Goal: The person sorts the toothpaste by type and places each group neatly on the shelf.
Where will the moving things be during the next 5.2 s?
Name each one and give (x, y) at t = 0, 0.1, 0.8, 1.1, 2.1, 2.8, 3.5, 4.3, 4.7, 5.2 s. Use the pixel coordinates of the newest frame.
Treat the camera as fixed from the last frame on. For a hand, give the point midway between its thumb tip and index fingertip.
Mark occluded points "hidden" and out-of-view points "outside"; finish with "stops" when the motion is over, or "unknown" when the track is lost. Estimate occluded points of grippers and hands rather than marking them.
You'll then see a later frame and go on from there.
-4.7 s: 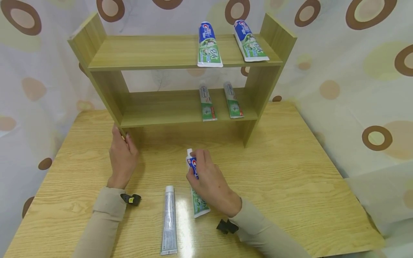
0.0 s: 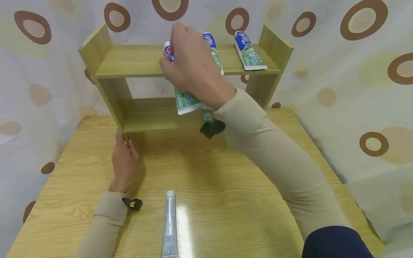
blue and green Crest toothpaste tube: (180, 80) (178, 77) (165, 61) (164, 60) (168, 56) stops
right hand: (175, 55) (173, 52) (163, 33) (162, 35) (168, 35) (171, 29) (174, 37) (182, 95) (186, 112) (184, 131)

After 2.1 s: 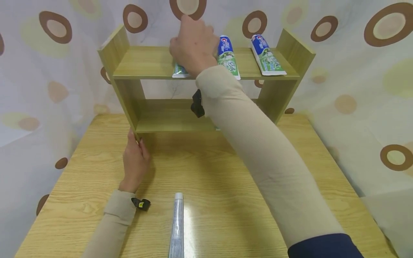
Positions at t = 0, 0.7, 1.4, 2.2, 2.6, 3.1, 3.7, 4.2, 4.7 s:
right hand: (185, 37) (188, 31) (192, 39) (197, 98) (200, 115) (196, 134) (190, 160) (185, 176) (179, 197)

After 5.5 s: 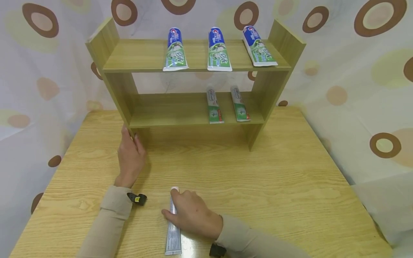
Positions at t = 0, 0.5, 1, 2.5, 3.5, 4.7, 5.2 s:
silver and green toothpaste tube: (174, 220) (175, 220) (177, 217) (181, 191) (183, 145) (181, 113) (181, 111)
right hand: (175, 202) (177, 207) (178, 204) (178, 175) (181, 130) (184, 99) (184, 97)

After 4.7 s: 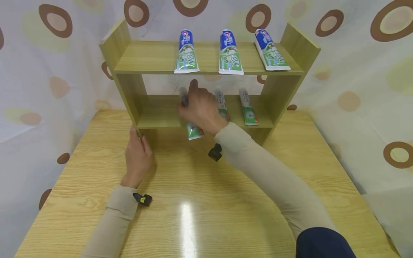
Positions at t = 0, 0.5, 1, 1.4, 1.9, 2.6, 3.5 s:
right hand: (193, 101) (193, 98) (192, 94) (192, 97) (191, 91) (197, 87) (219, 128)

